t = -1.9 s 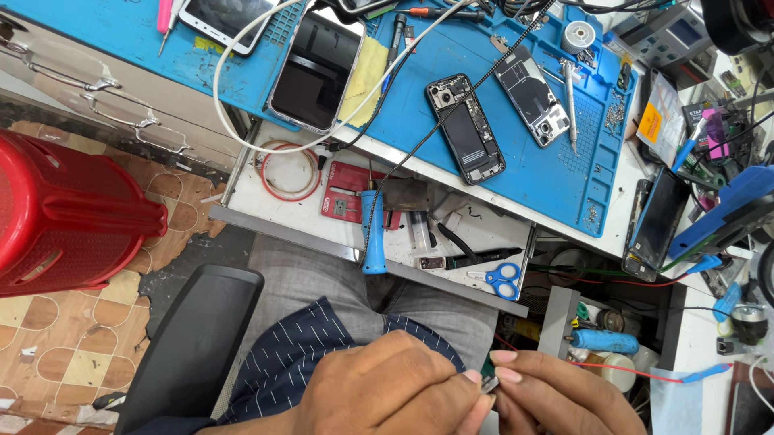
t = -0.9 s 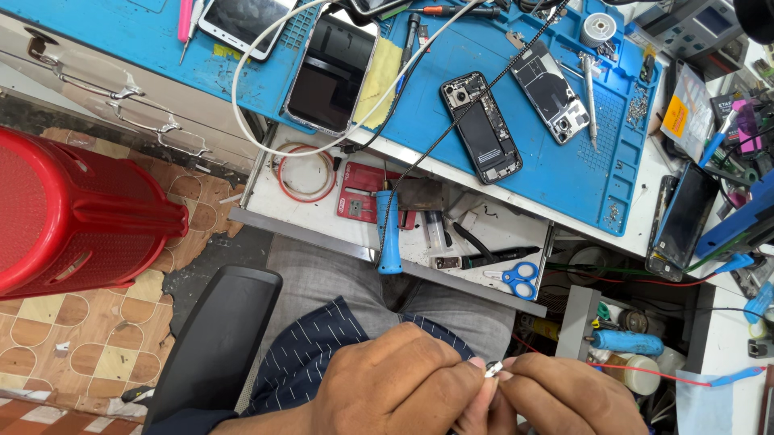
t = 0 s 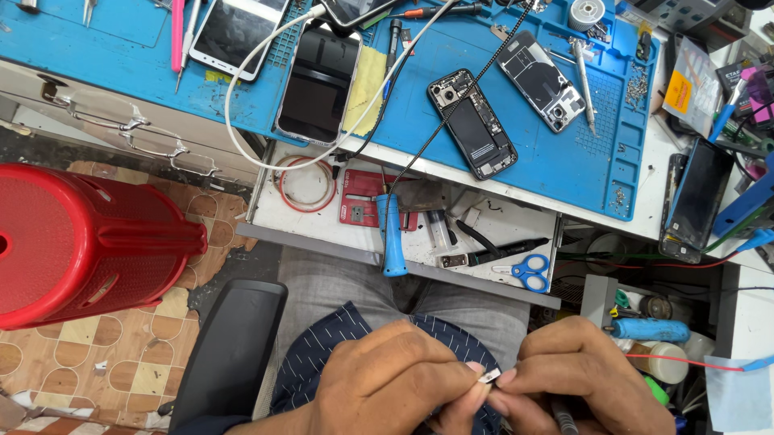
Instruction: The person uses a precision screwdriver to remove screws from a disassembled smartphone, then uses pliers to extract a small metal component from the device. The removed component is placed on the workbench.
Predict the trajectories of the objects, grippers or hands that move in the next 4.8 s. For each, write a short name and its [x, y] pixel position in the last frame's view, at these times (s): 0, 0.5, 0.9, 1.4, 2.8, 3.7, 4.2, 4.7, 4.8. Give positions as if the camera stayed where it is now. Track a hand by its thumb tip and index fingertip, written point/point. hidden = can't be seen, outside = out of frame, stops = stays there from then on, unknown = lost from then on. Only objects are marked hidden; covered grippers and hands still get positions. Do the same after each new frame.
small square metal component: [490, 376] [496, 395] [497, 423] [488, 431] [467, 402] [469, 405] [476, 374] [468, 326] [468, 325]
black precision screwdriver with green tip: [428, 418] [432, 426] [414, 432] [391, 413] [372, 347] [382, 347] [381, 332] [385, 309] [385, 311]
silver screwdriver with red cap: [564, 417] [571, 420] hidden hidden [589, 304] [596, 326] [600, 302] [633, 361] [607, 371]
left hand: [490, 383]/[468, 375] [502, 422]/[509, 373] [487, 432]/[495, 405] outside/[487, 409] [448, 416]/[455, 373] [456, 417]/[449, 377] [456, 382]/[449, 360] [453, 332]/[442, 320] [454, 334]/[443, 323]
right hand: [487, 390]/[512, 373] [503, 397]/[523, 386] [499, 405]/[524, 403] outside/[533, 429] [555, 278]/[558, 276] [550, 290]/[564, 266] [567, 303]/[564, 288] [614, 367]/[636, 347] [638, 386]/[624, 359]

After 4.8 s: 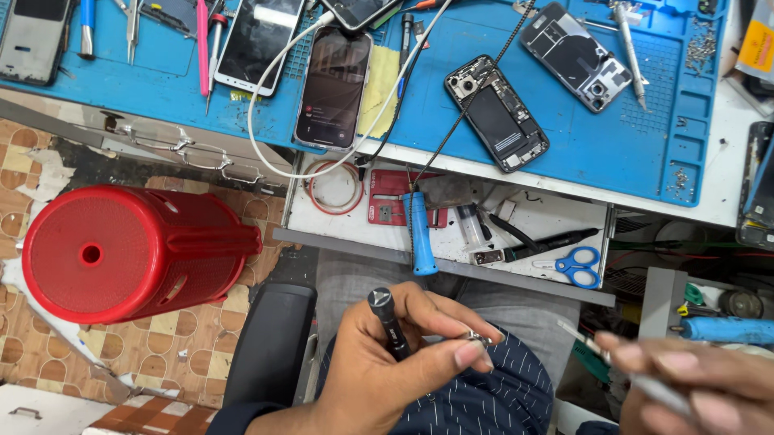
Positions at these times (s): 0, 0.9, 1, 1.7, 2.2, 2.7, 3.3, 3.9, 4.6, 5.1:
small square metal component: [476, 338] [464, 359] [463, 358] [455, 322] [441, 251] [449, 253] [447, 258] [444, 262] [450, 377] [450, 387]
black precision screwdriver with green tip: [389, 323] [376, 363] [377, 361] [376, 329] [384, 248] [391, 251] [382, 251] [379, 248] [355, 343] [342, 369]
silver screwdriver with red cap: [653, 387] [585, 412] [582, 410] [553, 388] [552, 246] [522, 199] [524, 207] stops
black-handled cutting pliers: [513, 231] [513, 231] [513, 231] [513, 231] [513, 231] [513, 231] [496, 225] [505, 230] [478, 409] [479, 411]
left hand: [461, 347]/[450, 335] [454, 374]/[440, 363] [455, 373]/[441, 363] [449, 339]/[438, 331] [437, 253]/[430, 252] [437, 257]/[446, 239] [433, 265]/[441, 248] [432, 261]/[442, 248] [426, 365]/[448, 358] [427, 380]/[444, 365]
right hand: [695, 404]/[677, 373] [634, 400]/[608, 393] [628, 404]/[594, 391] [583, 366]/[567, 333] [555, 251]/[567, 233] [531, 211]/[535, 196] [498, 228]/[504, 215] [496, 237]/[507, 232] [462, 428]/[457, 383] [442, 414]/[444, 360]

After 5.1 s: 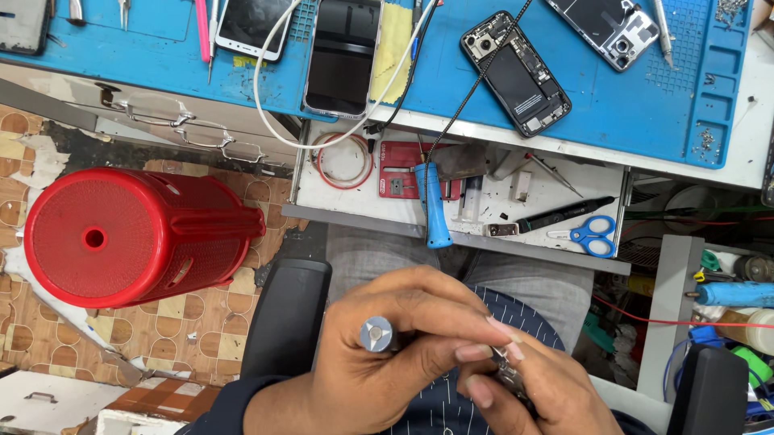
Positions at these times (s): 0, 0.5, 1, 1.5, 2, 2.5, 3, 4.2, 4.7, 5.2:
small square metal component: [498, 352] [499, 367] [492, 352] [484, 335] [476, 316] [485, 334] [487, 374] [493, 390] [490, 390] [488, 346]
black precision screwdriver with green tip: [381, 337] [374, 376] [374, 389] [373, 388] [357, 304] [382, 290] [372, 339] [363, 358] [358, 358] [377, 321]
black-handled cutting pliers: [512, 379] [509, 383] [510, 379] [509, 373] [481, 343] [476, 380] [513, 400] [513, 412] [509, 409] [511, 372]
left hand: [472, 346]/[490, 330] [472, 359]/[486, 348] [474, 360]/[486, 343] [472, 353]/[486, 338] [448, 316]/[460, 295] [462, 321]/[474, 306] [470, 367]/[479, 360] [472, 390]/[477, 367] [468, 392]/[472, 368] [476, 346]/[480, 323]
right hand: [474, 383]/[472, 330] [471, 383]/[468, 328] [473, 381]/[473, 323] [475, 372]/[460, 328] [469, 358]/[470, 338] [465, 396]/[459, 389] [483, 389]/[495, 363] [488, 406]/[504, 373] [489, 400]/[506, 377] [499, 379]/[505, 354]

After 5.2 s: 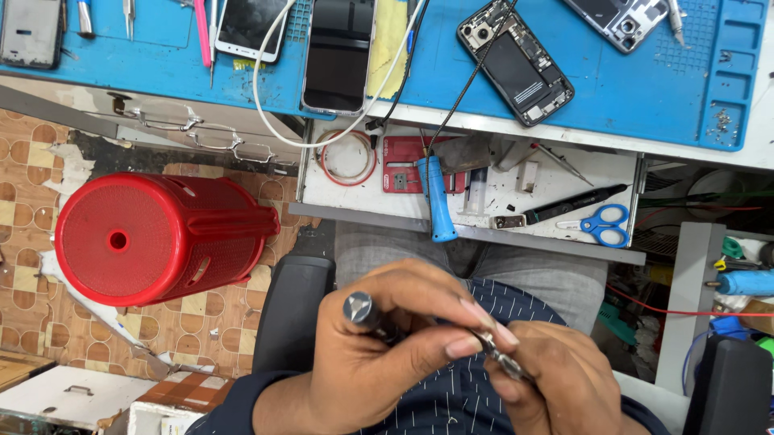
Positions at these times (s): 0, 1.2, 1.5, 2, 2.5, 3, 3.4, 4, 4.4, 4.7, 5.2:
small square metal component: [483, 338] [644, 107] [656, 89] [663, 92] [661, 92] [659, 93] [659, 93] [655, 93] stops
black precision screwdriver with green tip: [366, 315] [674, 25] [706, 23] [682, 85] [695, 74] [705, 67] [701, 69] [718, 67] [712, 77] [692, 74] [683, 14]
black-handled cutting pliers: [509, 365] [636, 165] [647, 144] [659, 139] [658, 138] [655, 140] [655, 140] [656, 133] [655, 130] [656, 137] [655, 136]
left hand: [465, 338]/[469, 315] [678, 42]/outside [691, 49]/outside [696, 56]/[667, 76] [704, 87]/[702, 58] [723, 62]/[701, 51] [710, 75]/[704, 50] [734, 78]/[708, 55] [726, 98]/[711, 60] [689, 104]/[719, 44] [679, 55]/outside
right hand: [496, 372]/[504, 347] [650, 141]/[621, 161] [663, 125]/[634, 149] [671, 126]/[639, 148] [669, 128]/[637, 148] [670, 129]/[637, 150] [667, 130]/[639, 150] [662, 133]/[635, 146] [664, 135]/[637, 155] [666, 129]/[637, 149] [669, 125]/[639, 148]

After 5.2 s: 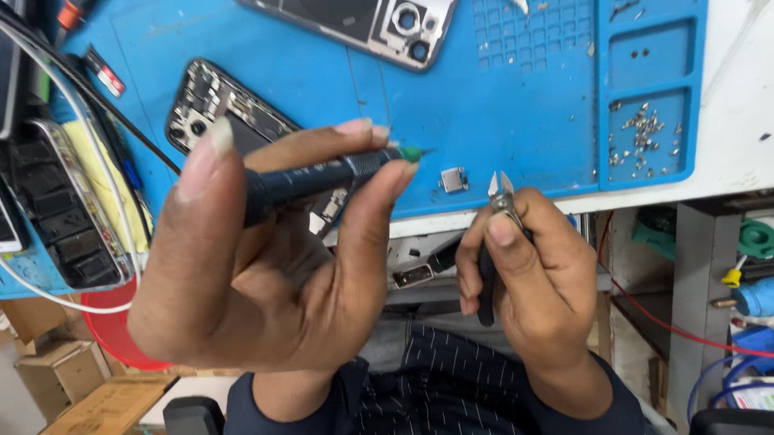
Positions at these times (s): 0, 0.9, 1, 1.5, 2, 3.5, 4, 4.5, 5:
small square metal component: [453, 180] [453, 180] [453, 180] [453, 180] [465, 204] [487, 286] [491, 286] [487, 281] [482, 254]
black precision screwdriver with green tip: [317, 180] [439, 193] [445, 194] [446, 185] [408, 238] [367, 288] [371, 291] [375, 284] [334, 220]
black-handled cutting pliers: [496, 236] [518, 246] [514, 247] [502, 253] [487, 267] [520, 338] [521, 339] [518, 330] [516, 306]
left hand: [414, 182]/[308, 128] [452, 210]/[440, 97] [445, 204]/[461, 90] [456, 194]/[449, 100] [457, 223]/[422, 124] [439, 296]/[447, 241] [447, 292]/[458, 246] [447, 285]/[454, 254] [350, 239]/[389, 194]
right hand: [506, 223]/[481, 251] [524, 229]/[493, 243] [522, 229]/[490, 246] [507, 237]/[473, 256] [490, 258]/[461, 281] [503, 335]/[498, 340] [506, 334]/[502, 338] [505, 328]/[500, 335] [503, 301]/[501, 324]

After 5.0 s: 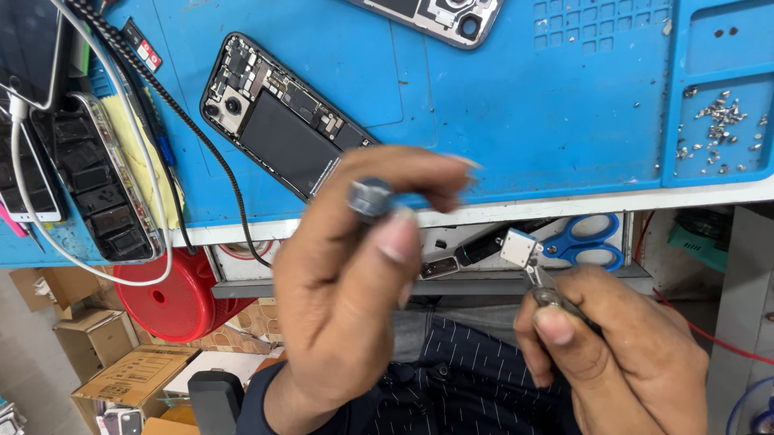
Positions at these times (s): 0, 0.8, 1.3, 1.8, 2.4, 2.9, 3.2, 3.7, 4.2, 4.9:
small square metal component: [519, 248] [537, 209] [548, 198] [557, 198] [555, 209] [558, 207] [556, 207] [554, 208] [557, 211] [571, 179]
black precision screwdriver with green tip: [373, 202] [297, 269] [414, 117] [382, 342] [496, 356] [502, 350] [499, 350] [499, 346] [511, 346] [325, 180]
black-handled cutting pliers: [554, 304] [563, 276] [567, 263] [576, 263] [579, 271] [579, 267] [577, 267] [574, 267] [578, 269] [613, 248]
left hand: [391, 222]/[431, 178] [303, 255]/[173, 192] [441, 147]/[378, 82] [472, 279]/[451, 230] [516, 348]/[533, 277] [500, 369]/[525, 260] [511, 365]/[524, 265] [507, 360]/[520, 260] [543, 359]/[515, 272] [402, 184]/[208, 221]
right hand: [541, 298]/[536, 323] [566, 269]/[536, 289] [575, 260]/[545, 282] [585, 263]/[552, 279] [586, 279]/[548, 278] [588, 280]/[551, 267] [586, 276]/[550, 274] [586, 278]/[548, 281] [585, 277]/[549, 286] [630, 251]/[583, 249]

